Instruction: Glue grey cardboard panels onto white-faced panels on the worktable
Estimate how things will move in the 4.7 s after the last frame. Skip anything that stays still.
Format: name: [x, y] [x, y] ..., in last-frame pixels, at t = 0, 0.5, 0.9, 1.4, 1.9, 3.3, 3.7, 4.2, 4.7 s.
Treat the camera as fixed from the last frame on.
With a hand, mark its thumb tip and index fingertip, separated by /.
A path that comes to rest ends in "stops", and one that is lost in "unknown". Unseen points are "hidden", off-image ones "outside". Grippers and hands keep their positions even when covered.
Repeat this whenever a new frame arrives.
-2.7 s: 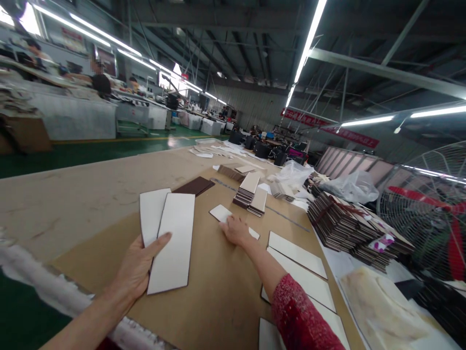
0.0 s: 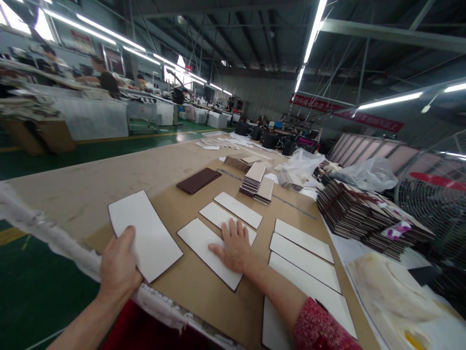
white panel with dark edges: [210, 252] [219, 239] stops
white panel with dark edges: hidden hidden [188, 254] [195, 259] [205, 265] stops
right hand: [208, 246]/[223, 225] [217, 233]/[224, 216] [203, 262]/[203, 255] [275, 264]/[267, 259] [335, 320]/[325, 307] outside outside/[445, 348] outside [444, 349]/outside

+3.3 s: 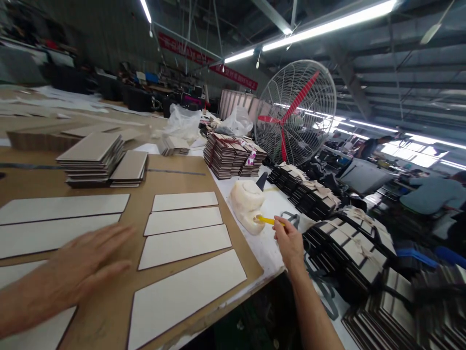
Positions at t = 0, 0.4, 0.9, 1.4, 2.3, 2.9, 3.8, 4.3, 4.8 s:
yellow-handled glue brush: [267, 221] [267, 216] [268, 217] [270, 215] [269, 215] [274, 214] [283, 219] [243, 202] [204, 186]
left hand: [135, 268]/[142, 239] [162, 313]/[179, 278] [161, 306]/[176, 277] unknown
right hand: [278, 221]/[275, 218] [268, 214]/[264, 212] [266, 214]/[263, 219] [265, 213]/[264, 218] [263, 213]/[260, 215] [270, 208]/[269, 214] [281, 211]/[280, 218] unknown

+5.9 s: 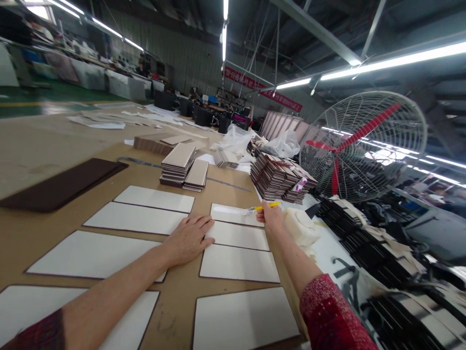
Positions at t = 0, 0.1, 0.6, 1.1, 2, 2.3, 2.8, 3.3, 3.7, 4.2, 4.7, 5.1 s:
yellow-handled glue brush: [261, 208] [263, 209] [272, 208] [239, 208] [261, 211] [268, 212] [236, 220] [254, 226] [277, 232] [267, 229] [237, 232] [265, 237]
left hand: [212, 238]/[216, 222] [212, 238]/[215, 222] [212, 238]/[215, 222] [212, 238]/[215, 224] [211, 238]/[214, 225] [205, 233]/[212, 226] [199, 237]/[204, 242] [198, 238]/[203, 244] [198, 238]/[203, 243] [197, 240]/[201, 247] stops
right hand: [261, 200]/[260, 208] [264, 202]/[263, 210] [268, 203]/[268, 211] [240, 200]/[236, 209] unknown

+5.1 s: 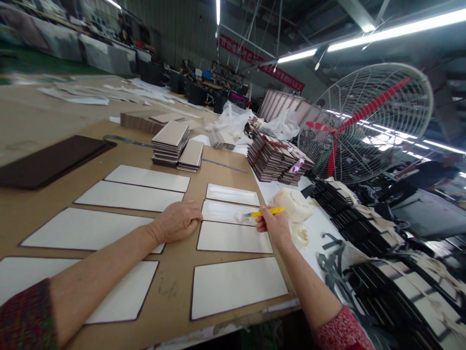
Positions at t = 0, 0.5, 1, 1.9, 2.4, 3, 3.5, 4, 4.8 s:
yellow-handled glue brush: [261, 214] [283, 218] [261, 229] [248, 232] [285, 238] [285, 238] [266, 246] [239, 245] [294, 245]
left hand: [194, 218]/[201, 224] [193, 219]/[200, 223] [189, 249]/[204, 245] [182, 267]/[200, 257] [181, 267]/[199, 259] [182, 267]/[199, 260] [192, 301]/[208, 282] [194, 290]/[203, 271] [193, 290]/[202, 270]
right hand: [259, 206]/[259, 213] [281, 211]/[281, 217] [265, 222]/[261, 222] [248, 227]/[246, 230] [284, 232]/[283, 236] [286, 231]/[284, 234] [270, 238]/[265, 240] [240, 237]/[238, 242] [294, 238]/[293, 241]

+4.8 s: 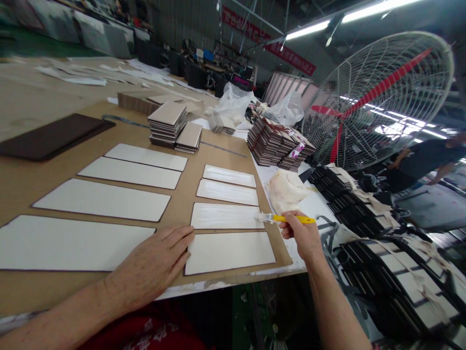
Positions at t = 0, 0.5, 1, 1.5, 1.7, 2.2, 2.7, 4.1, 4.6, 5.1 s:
yellow-handled glue brush: [285, 219] [232, 237] [246, 239] [286, 242] [295, 242] [238, 253] [254, 256] hidden hidden hidden
left hand: [188, 252]/[197, 236] [185, 272]/[197, 264] [184, 273]/[194, 267] [182, 275]/[192, 270] [182, 275]/[193, 269] [180, 278]/[189, 274] [180, 278]/[189, 276] unknown
right hand: [285, 212]/[284, 216] [237, 227]/[234, 234] [245, 229]/[244, 239] [285, 233]/[284, 242] [294, 234]/[293, 242] [243, 241]/[239, 249] [255, 245]/[254, 255] unknown

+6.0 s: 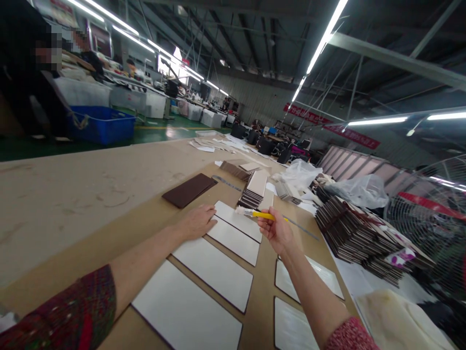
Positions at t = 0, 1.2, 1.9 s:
yellow-handled glue brush: [260, 215] [239, 207] [264, 219]
right hand: [269, 209]/[263, 211] [238, 202]/[238, 204] [262, 212]/[261, 216]

